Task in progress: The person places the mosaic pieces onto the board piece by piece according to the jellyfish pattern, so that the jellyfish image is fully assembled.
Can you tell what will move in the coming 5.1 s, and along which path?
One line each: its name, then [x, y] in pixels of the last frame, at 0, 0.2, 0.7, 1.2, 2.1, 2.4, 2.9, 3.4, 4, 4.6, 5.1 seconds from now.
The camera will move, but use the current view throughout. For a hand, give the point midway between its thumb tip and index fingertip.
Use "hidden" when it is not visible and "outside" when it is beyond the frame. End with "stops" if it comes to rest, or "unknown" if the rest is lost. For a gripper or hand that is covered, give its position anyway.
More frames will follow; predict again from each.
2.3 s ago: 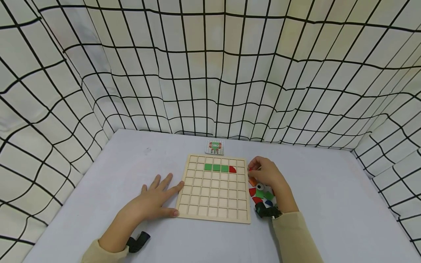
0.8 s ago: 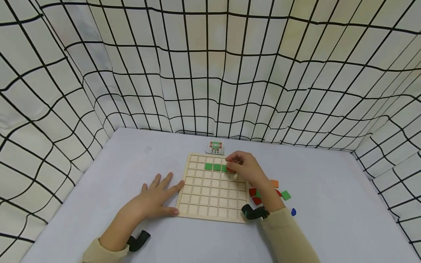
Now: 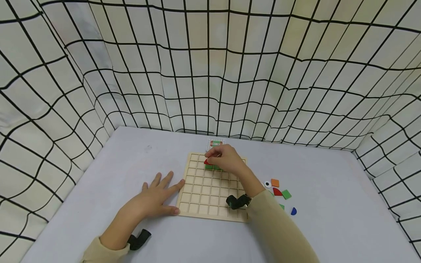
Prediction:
right hand: [199, 158] [195, 159] [191, 162] [192, 163] [195, 159] [208, 160] [234, 165] [250, 168] [245, 178] [244, 179] [241, 175]

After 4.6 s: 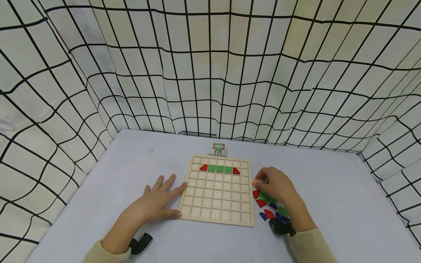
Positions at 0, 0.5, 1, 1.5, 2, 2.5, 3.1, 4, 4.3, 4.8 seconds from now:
orange square tile: [255, 183] [255, 182] [249, 179] [242, 171] [237, 168] [236, 173] [236, 178] stops
right hand: [247, 182] [244, 178] [240, 177] [233, 167] [229, 164] [228, 172] [228, 175] [228, 176] [233, 173] [248, 165]

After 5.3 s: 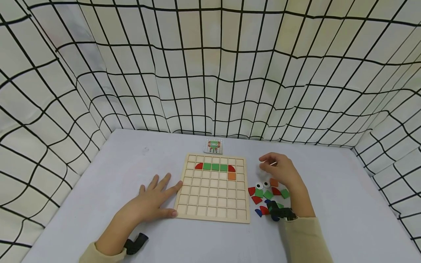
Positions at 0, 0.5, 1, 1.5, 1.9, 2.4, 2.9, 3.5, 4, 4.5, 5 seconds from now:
red quarter-circle tile: [251, 191] [251, 191] [251, 191] [251, 189] [252, 187] [249, 176] [243, 174] [235, 177] [231, 182] stops
right hand: [251, 163] [259, 166] [257, 174] [242, 189] [243, 187] [241, 174] [235, 172] [228, 174] [224, 179] [222, 181] [221, 182]

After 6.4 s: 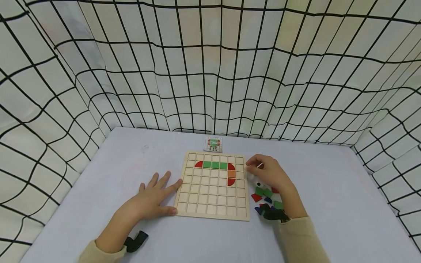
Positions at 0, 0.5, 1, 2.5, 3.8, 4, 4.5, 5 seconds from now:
green square tile: [285, 192] [285, 192] hidden [271, 173] [268, 165] [266, 162] [256, 154] [247, 145]
pile of colorful mosaic tiles: [266, 195] [266, 195] [264, 195] [263, 183] stops
right hand: [239, 167] [254, 162] [255, 188] [264, 167] [261, 163] [259, 160] [251, 151] [242, 143]

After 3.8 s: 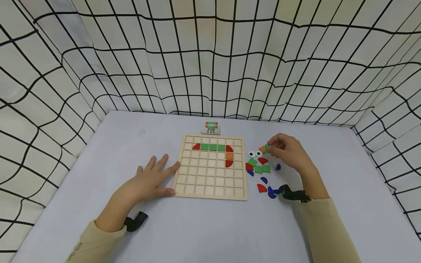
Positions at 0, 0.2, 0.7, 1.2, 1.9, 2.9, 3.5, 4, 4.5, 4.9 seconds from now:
green square tile: [266, 148] [264, 146] [254, 137] [245, 128] [232, 137] [221, 149] [219, 157] [218, 162] stops
right hand: [259, 146] [257, 144] [249, 134] [240, 126] [226, 135] [214, 146] [211, 154] [211, 160] stops

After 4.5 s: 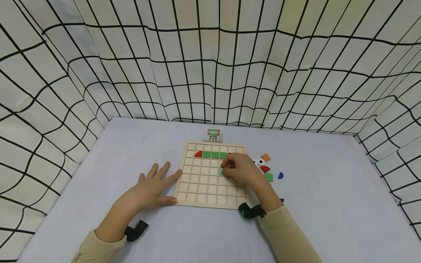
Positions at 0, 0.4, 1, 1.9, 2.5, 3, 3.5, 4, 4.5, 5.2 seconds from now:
green square tile: [269, 178] [269, 178] [269, 178] [269, 177] [268, 176] [269, 176] [267, 175] [254, 166] [241, 161] [232, 162]
right hand: [214, 170] [214, 169] [234, 157] [260, 175] [257, 171] [257, 170] [256, 171] [244, 163] [232, 159] [225, 159]

